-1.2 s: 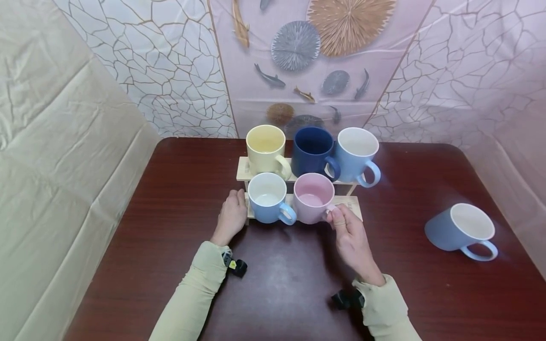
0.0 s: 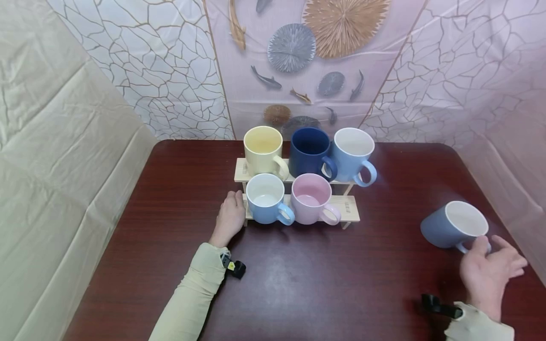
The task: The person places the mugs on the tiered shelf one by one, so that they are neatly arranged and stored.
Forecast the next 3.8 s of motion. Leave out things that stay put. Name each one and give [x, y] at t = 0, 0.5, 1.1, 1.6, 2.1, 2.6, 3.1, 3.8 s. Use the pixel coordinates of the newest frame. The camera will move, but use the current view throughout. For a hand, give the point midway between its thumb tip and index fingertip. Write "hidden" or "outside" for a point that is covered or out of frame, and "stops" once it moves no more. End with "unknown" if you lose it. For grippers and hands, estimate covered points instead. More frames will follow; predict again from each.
light blue mug with white interior: [454, 225] [451, 222] [438, 214] [398, 210] [377, 208] [362, 201] [352, 199] hidden
right hand: [487, 238] [471, 240] [456, 233] [422, 232] [402, 228] [383, 219] [374, 216] unknown

